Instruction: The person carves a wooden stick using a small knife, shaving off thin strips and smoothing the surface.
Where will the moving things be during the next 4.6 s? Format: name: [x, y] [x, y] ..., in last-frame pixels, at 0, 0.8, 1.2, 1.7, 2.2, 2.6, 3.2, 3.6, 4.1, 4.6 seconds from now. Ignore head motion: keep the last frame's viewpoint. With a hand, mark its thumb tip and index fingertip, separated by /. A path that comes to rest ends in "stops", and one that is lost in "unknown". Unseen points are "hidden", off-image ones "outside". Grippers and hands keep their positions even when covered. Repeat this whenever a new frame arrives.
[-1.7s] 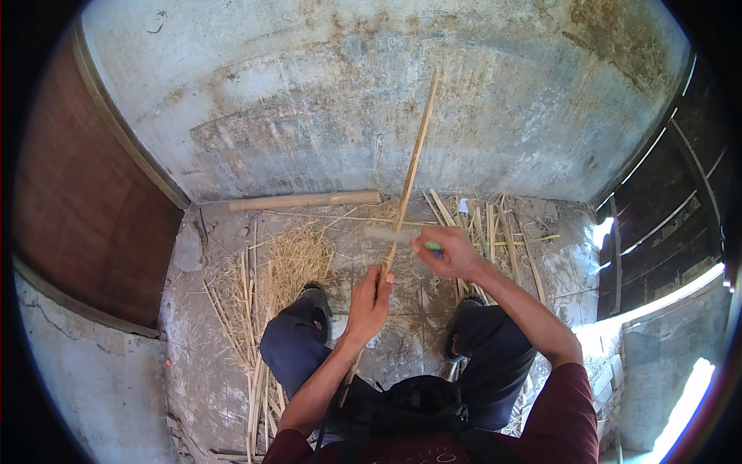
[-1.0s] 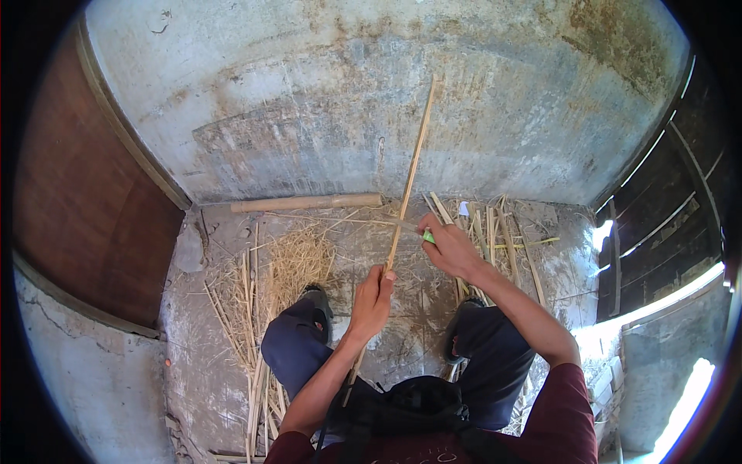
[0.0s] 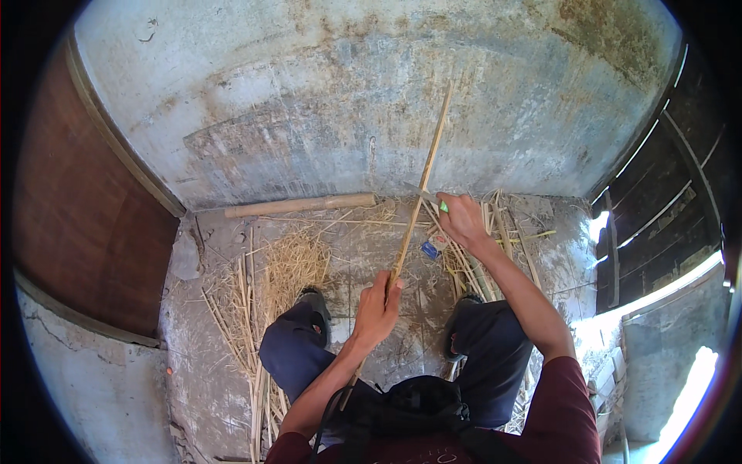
long bamboo stick: [406, 244] [405, 238] [409, 240] [418, 255] [421, 274] [416, 286] [384, 269] [396, 274] [395, 277] [395, 241]
small knife with green handle: [434, 201] [423, 206] [443, 184] [474, 166] [499, 161] [503, 167] [480, 235] [471, 195] [501, 186] [431, 219]
left hand: [399, 283]/[392, 285] [398, 285]/[392, 283] [400, 288]/[394, 285] [404, 299]/[398, 295] [397, 326]/[390, 321] [389, 335]/[383, 330] [376, 281]/[386, 297] [387, 288]/[391, 305] [388, 287]/[391, 303] [385, 265]/[387, 283]
right hand: [445, 209]/[439, 197] [439, 213]/[430, 202] [453, 196]/[446, 187] [483, 181]/[477, 176] [504, 176]/[501, 172] [507, 181]/[507, 180] [477, 230]/[481, 240] [476, 200]/[480, 201] [502, 192]/[504, 194] [431, 230]/[433, 228]

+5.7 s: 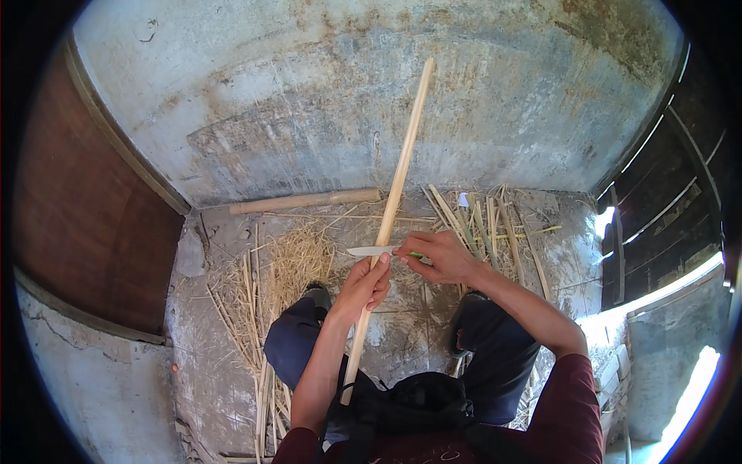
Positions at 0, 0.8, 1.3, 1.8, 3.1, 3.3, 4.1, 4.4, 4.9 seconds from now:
long bamboo stick: [386, 226] [391, 233] [391, 231] [393, 232] [409, 248] [413, 246] [403, 256] [401, 291] [383, 286]
small knife with green handle: [392, 251] [431, 201] [392, 247] [423, 206] [430, 210] [437, 203] [453, 186] [496, 156] [497, 192]
left hand: [385, 253]/[382, 274] [405, 281]/[381, 282] [396, 266]/[387, 281] [393, 270]/[388, 285] [400, 278]/[396, 301] [401, 282]/[396, 302] [385, 303]/[378, 324] [376, 333]/[368, 351] [369, 316]/[364, 332]
right hand: [406, 259]/[401, 252] [435, 210]/[434, 203] [410, 254]/[405, 248] [430, 220]/[427, 216] [443, 216]/[442, 212] [453, 212]/[449, 203] [467, 188]/[463, 183] [503, 169]/[501, 171] [490, 196]/[497, 197]

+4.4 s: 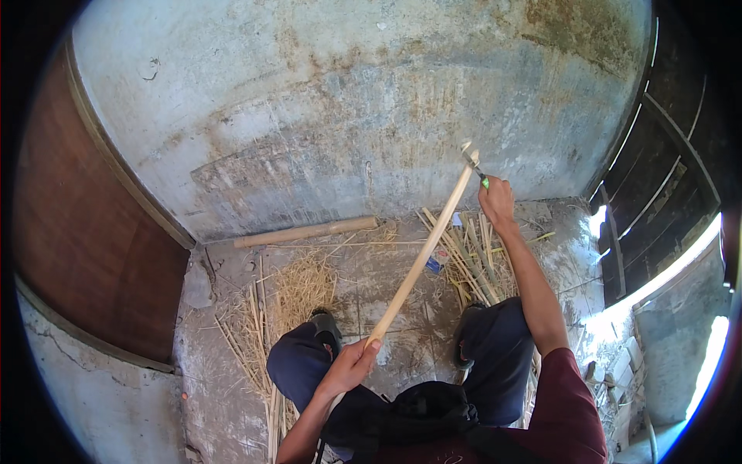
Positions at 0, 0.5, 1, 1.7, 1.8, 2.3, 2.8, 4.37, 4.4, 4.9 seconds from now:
long bamboo stick: [398, 302] [382, 299] [379, 304] [402, 261] [404, 247] [399, 242] [393, 240] [391, 251] stops
small knife with green handle: [478, 171] [484, 205] [476, 201] [435, 202] [434, 201] [424, 224] [407, 249] [393, 260] [393, 260] [397, 250]
left hand: [378, 341]/[372, 359] [371, 327]/[367, 343] [373, 328]/[367, 337] [390, 300]/[387, 302] [393, 288]/[389, 290] [401, 267]/[398, 277] [394, 266]/[390, 281] [392, 273]/[395, 266] [392, 273]/[394, 266] [394, 275]/[393, 275]
right hand: [485, 182]/[484, 184] [478, 210]/[485, 210] [472, 205]/[480, 192] [440, 217]/[449, 206] [439, 218]/[447, 208] [431, 237]/[436, 222] [413, 258]/[412, 249] [408, 264]/[402, 257] [408, 264]/[403, 257] [413, 249]/[411, 244]

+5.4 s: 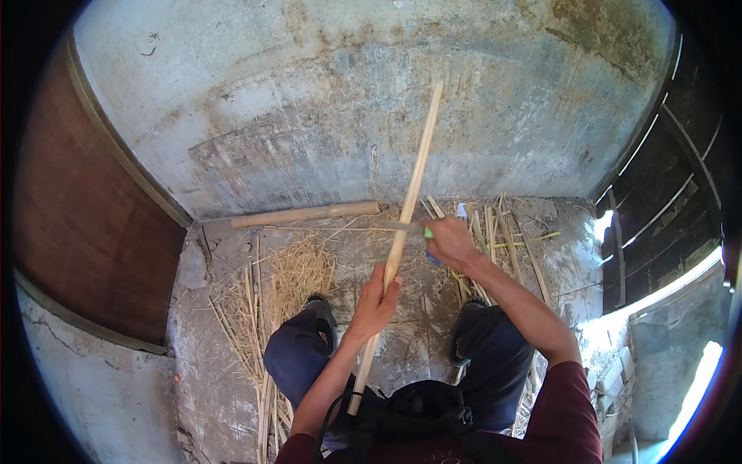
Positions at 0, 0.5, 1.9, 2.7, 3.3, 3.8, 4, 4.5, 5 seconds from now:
small knife with green handle: [417, 230] [403, 247] [403, 247] [418, 229] [417, 218] [398, 246] [396, 249] stops
left hand: [399, 279]/[394, 281] [396, 278]/[394, 276] [395, 273]/[392, 279] [402, 279]/[393, 283] [396, 270]/[392, 279] [389, 266]/[389, 282] stops
right hand: [432, 236]/[428, 232] [419, 251]/[415, 243] [420, 250]/[414, 241] [431, 234]/[426, 226] [425, 229]/[428, 218] [409, 256]/[410, 245] [408, 258]/[409, 249] [406, 262]/[407, 255] [405, 261]/[408, 256]

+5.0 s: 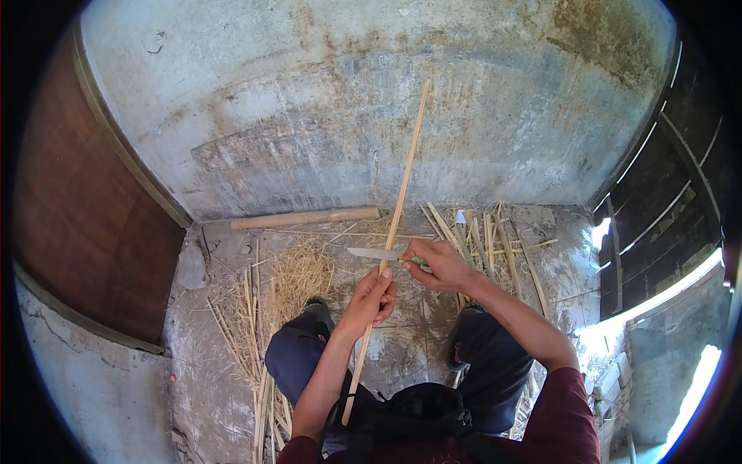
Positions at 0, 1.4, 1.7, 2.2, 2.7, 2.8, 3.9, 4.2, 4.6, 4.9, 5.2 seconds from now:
small knife with green handle: [395, 255] [416, 229] [398, 260] [398, 258] [399, 257] [399, 257] [420, 232] [419, 236] [402, 257] [403, 259] [421, 232]
left hand: [388, 269]/[391, 283] [394, 276]/[394, 291] [393, 272]/[396, 285] [393, 275]/[396, 281] [392, 275]/[392, 287] [393, 274]/[391, 287] [391, 274]/[391, 287] [393, 276]/[389, 286] [395, 278]/[388, 284] [399, 280]/[390, 282] [403, 284]/[393, 290]
right hand: [407, 264]/[409, 259] [423, 241]/[425, 237] [410, 267]/[412, 263] [409, 266]/[410, 263] [412, 264]/[411, 261] [412, 264]/[411, 262] [429, 243]/[432, 228] [426, 250]/[425, 238] [416, 263]/[411, 254] [419, 262]/[410, 253] [433, 241]/[423, 228]

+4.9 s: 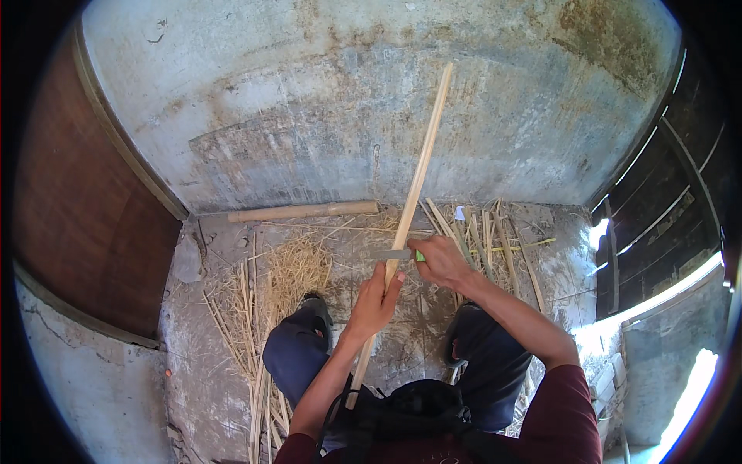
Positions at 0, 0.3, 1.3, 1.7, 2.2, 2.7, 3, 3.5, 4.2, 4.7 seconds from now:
long bamboo stick: [400, 238] [404, 243] [417, 243] [417, 246] [420, 255] [420, 260] [417, 262] [408, 268] [392, 279] [398, 294]
small knife with green handle: [406, 254] [425, 227] [444, 211] [432, 225] [462, 192] [468, 188] [468, 184] [469, 170] [463, 165] [485, 162]
left hand: [402, 275]/[393, 278] [406, 279]/[395, 285] [412, 285]/[402, 292] [414, 288]/[406, 295] [413, 293]/[405, 296] [414, 298]/[404, 301] [411, 300]/[400, 304] [401, 307]/[391, 305] [383, 320]/[372, 321] [385, 337]/[376, 335]
right hand: [422, 257]/[413, 248] [436, 237]/[427, 223] [454, 220]/[444, 206] [445, 233]/[434, 221] [467, 205]/[461, 194] [477, 199]/[470, 184] [479, 195]/[472, 182] [478, 185]/[472, 174] [469, 177]/[466, 169] [490, 177]/[490, 175]

